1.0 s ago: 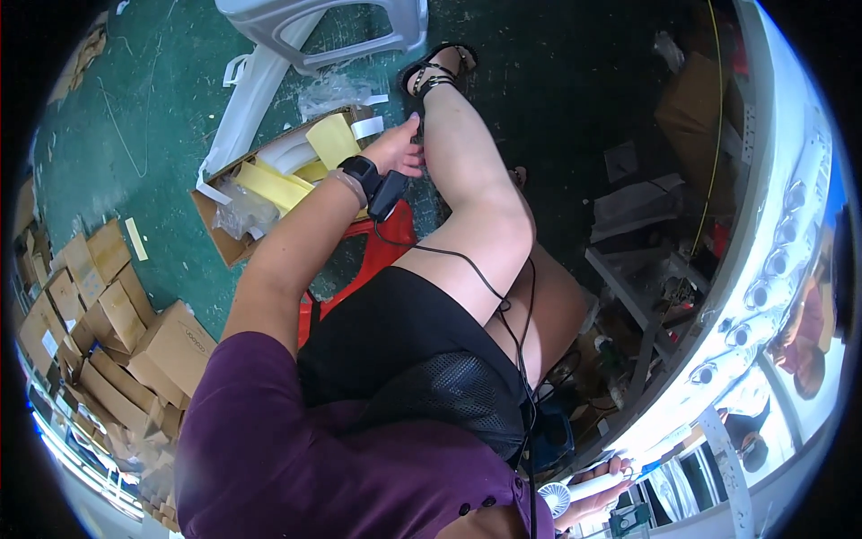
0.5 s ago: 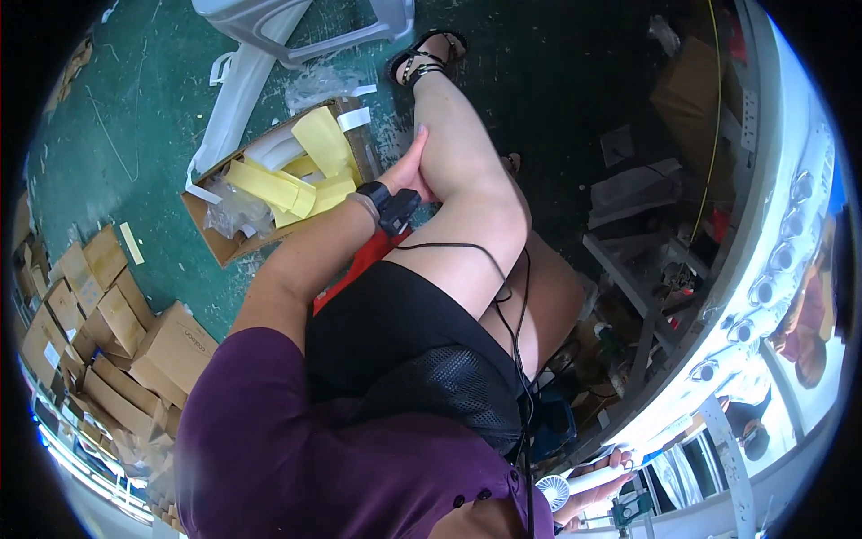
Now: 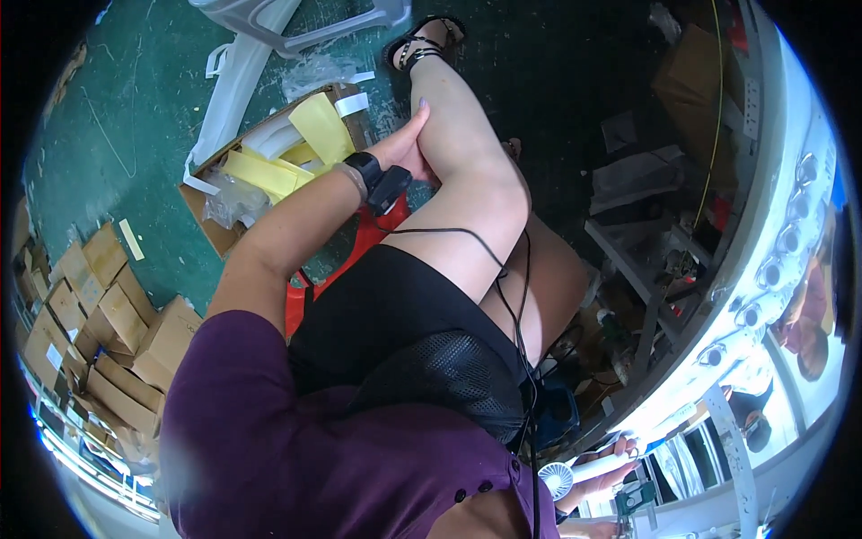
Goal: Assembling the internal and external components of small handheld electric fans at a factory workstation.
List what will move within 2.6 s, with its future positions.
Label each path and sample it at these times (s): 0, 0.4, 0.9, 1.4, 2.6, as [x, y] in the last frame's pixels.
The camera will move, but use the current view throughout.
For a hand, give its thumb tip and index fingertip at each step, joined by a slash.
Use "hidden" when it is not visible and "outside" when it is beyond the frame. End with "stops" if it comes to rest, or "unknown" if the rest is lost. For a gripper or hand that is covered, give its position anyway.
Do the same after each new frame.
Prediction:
white handheld electric fan: [582, 472] [574, 470] [564, 444] [558, 434] [553, 433]
left hand: [431, 104]/[460, 135] [417, 103]/[430, 129] [332, 27]/[324, 51] [431, 172]/[429, 79] [428, 140]/[428, 68]
right hand: [641, 458]/[638, 441] [630, 461]/[626, 445] [628, 450]/[627, 425] [623, 443]/[628, 413] [626, 442]/[632, 413]

